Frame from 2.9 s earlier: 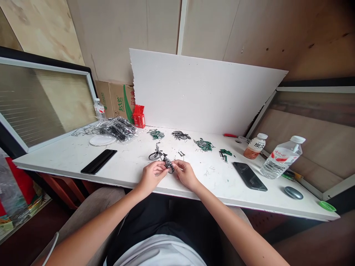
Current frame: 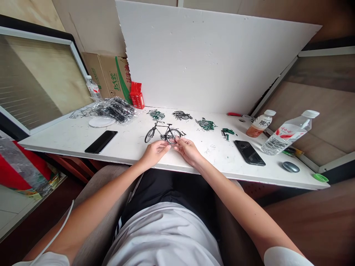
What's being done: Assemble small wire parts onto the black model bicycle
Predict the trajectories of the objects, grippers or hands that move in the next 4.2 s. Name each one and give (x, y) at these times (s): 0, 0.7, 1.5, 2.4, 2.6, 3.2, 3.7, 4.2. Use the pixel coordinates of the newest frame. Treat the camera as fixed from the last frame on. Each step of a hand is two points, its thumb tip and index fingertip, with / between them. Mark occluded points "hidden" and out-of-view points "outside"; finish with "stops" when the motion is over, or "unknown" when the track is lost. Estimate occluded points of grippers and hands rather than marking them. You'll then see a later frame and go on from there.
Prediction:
black model bicycle: (163, 134) (155, 136) (155, 138) (131, 127) (136, 129) (143, 133) stops
left hand: (171, 147)/(170, 145) (167, 137)/(166, 137) (167, 138)/(165, 138) (143, 124)/(139, 126) (148, 128)/(145, 129) (156, 134)/(154, 133) stops
right hand: (175, 138)/(174, 141) (174, 136)/(175, 140) (177, 143)/(175, 143) (189, 139)/(186, 133) (183, 140)/(182, 139) (185, 136)/(185, 138) (185, 140)/(183, 135) (180, 142)/(180, 137)

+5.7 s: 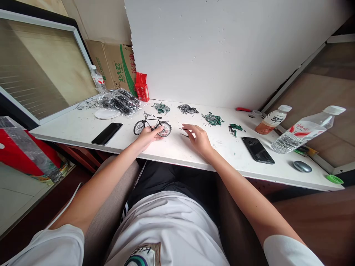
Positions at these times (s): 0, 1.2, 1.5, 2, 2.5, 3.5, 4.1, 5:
black model bicycle: (152, 126) (157, 129) stops
small black U-shaped wire part: (183, 129) (175, 136) (175, 135) (175, 135) (178, 135) (176, 135) stops
left hand: (165, 127)/(163, 128) (170, 129)/(169, 131) stops
right hand: (186, 131)/(181, 128) (178, 138)/(174, 138) (179, 137)/(175, 138) (179, 137)/(176, 137) (180, 136)/(176, 137) (180, 136)/(176, 137) stops

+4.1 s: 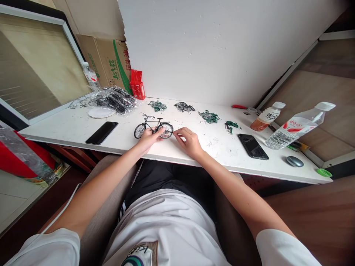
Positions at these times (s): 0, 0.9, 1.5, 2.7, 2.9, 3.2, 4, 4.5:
black model bicycle: (154, 129) (153, 129) (153, 129) (154, 128) (154, 126) (154, 126) (153, 126) (144, 123)
small black U-shaped wire part: (172, 133) (171, 134) (171, 134) (171, 135) (173, 133) (175, 134) (172, 136) (161, 126)
left hand: (166, 128)/(165, 128) (166, 128)/(165, 129) (167, 128)/(165, 129) (170, 133)/(166, 125) (171, 133)/(167, 125) (172, 134)/(168, 127) (168, 135)/(166, 127) (160, 124)/(154, 122)
right hand: (176, 134)/(173, 135) (175, 136)/(171, 136) (175, 137)/(170, 136) (173, 138)/(172, 135) (173, 138)/(175, 131) (175, 131)/(173, 130) (172, 132)/(172, 133) (190, 125)/(188, 127)

